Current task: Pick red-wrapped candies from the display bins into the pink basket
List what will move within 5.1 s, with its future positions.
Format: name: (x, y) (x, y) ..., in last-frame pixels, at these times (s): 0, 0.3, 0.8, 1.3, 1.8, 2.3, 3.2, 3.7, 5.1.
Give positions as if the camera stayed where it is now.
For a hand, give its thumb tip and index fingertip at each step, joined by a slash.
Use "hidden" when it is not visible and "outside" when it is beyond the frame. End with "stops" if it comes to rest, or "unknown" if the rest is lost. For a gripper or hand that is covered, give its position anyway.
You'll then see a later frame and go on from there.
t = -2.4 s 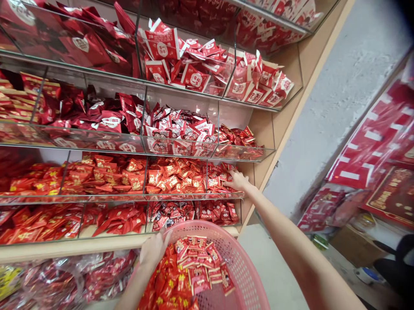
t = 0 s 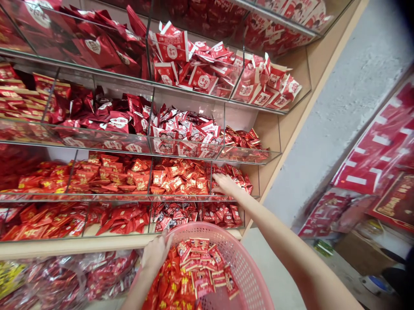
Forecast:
pink plastic basket: (204, 276) (204, 275) (204, 277) (205, 281) (205, 286) (205, 291) stops
small bunch of red-and-white candies: hidden hidden (239, 179) (234, 187) (233, 184) (209, 252) (203, 262) (202, 267) hidden
right hand: (212, 190)/(213, 180) (212, 185)/(216, 182) (234, 178)/(237, 183) (228, 185)/(237, 184) (230, 183)/(235, 186) (206, 262)/(213, 261) (198, 288)/(199, 272) (201, 295)/(203, 284) (201, 286)/(194, 278)

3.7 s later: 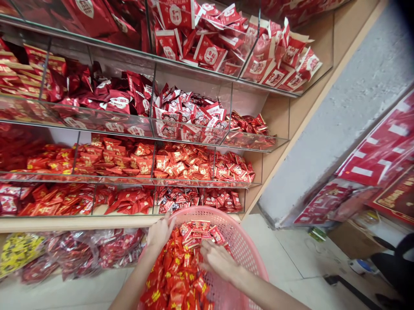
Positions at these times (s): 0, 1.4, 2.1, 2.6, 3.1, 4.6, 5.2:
right hand: (201, 267)/(203, 258) (201, 260)/(194, 253) (206, 279)/(209, 269) unknown

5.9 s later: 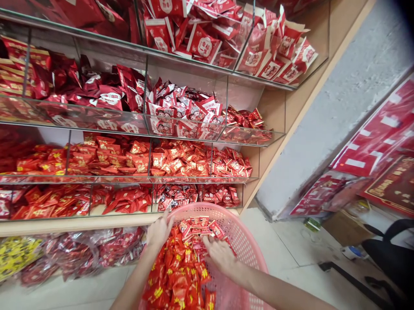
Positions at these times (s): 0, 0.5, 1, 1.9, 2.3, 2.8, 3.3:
pink plastic basket: (204, 263) (204, 266) (205, 266) (205, 255) (206, 252) stops
right hand: (208, 256)/(203, 239) (201, 275)/(207, 271) (192, 259)/(199, 261) (233, 164)/(233, 160) (231, 166)/(232, 159) (217, 169)/(217, 161) (217, 170)/(218, 164)

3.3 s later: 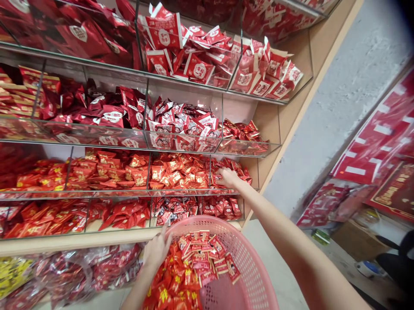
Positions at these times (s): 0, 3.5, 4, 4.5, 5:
pink plastic basket: (208, 271) (208, 277) stops
handful of red-and-white candies: (218, 176) (218, 172) (213, 230) (206, 233) (201, 236)
right hand: (217, 182)/(218, 175) (216, 164)/(217, 166) (219, 217)/(216, 216) unknown

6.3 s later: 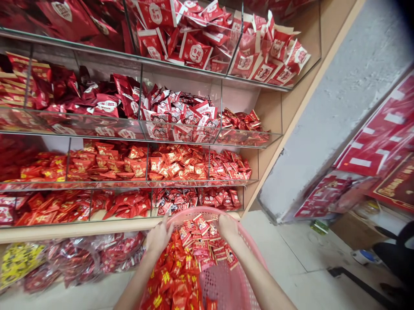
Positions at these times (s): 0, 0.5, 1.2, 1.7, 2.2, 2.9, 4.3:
pink plastic basket: (206, 266) (206, 267) (205, 267) (197, 262) (197, 256) (196, 253) (197, 259)
handful of red-and-white candies: (203, 226) (199, 228) (200, 231) (198, 231) (194, 229) stops
left hand: (172, 223)/(167, 212) (173, 223)/(167, 214) (171, 223)/(167, 213) (165, 222)/(164, 216) (178, 210)/(173, 215) (184, 207)/(178, 211) (184, 210)/(177, 211)
right hand: (216, 222)/(216, 222) (204, 233)/(201, 227) (229, 214)/(229, 211) (229, 227)/(228, 230) (227, 228)/(223, 228) (244, 170)/(244, 162) (243, 165)/(243, 166)

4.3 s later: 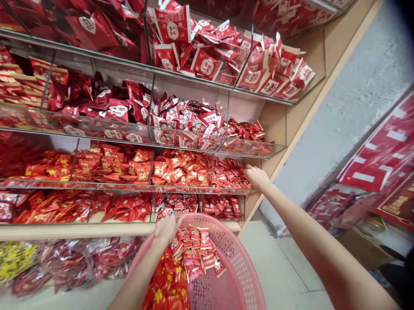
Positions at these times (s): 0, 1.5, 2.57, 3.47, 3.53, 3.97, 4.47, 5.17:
pink plastic basket: (195, 270) (196, 277) stops
red-wrapped candy with cream edges: (246, 171) (235, 197) (226, 258) (228, 264) (228, 263) (232, 260) (228, 258) (224, 254)
right hand: (246, 174)/(245, 175) (244, 209)/(239, 209) (228, 258)/(227, 264) (235, 265)/(234, 272) (236, 263)/(234, 270) (242, 264)/(237, 264) unknown

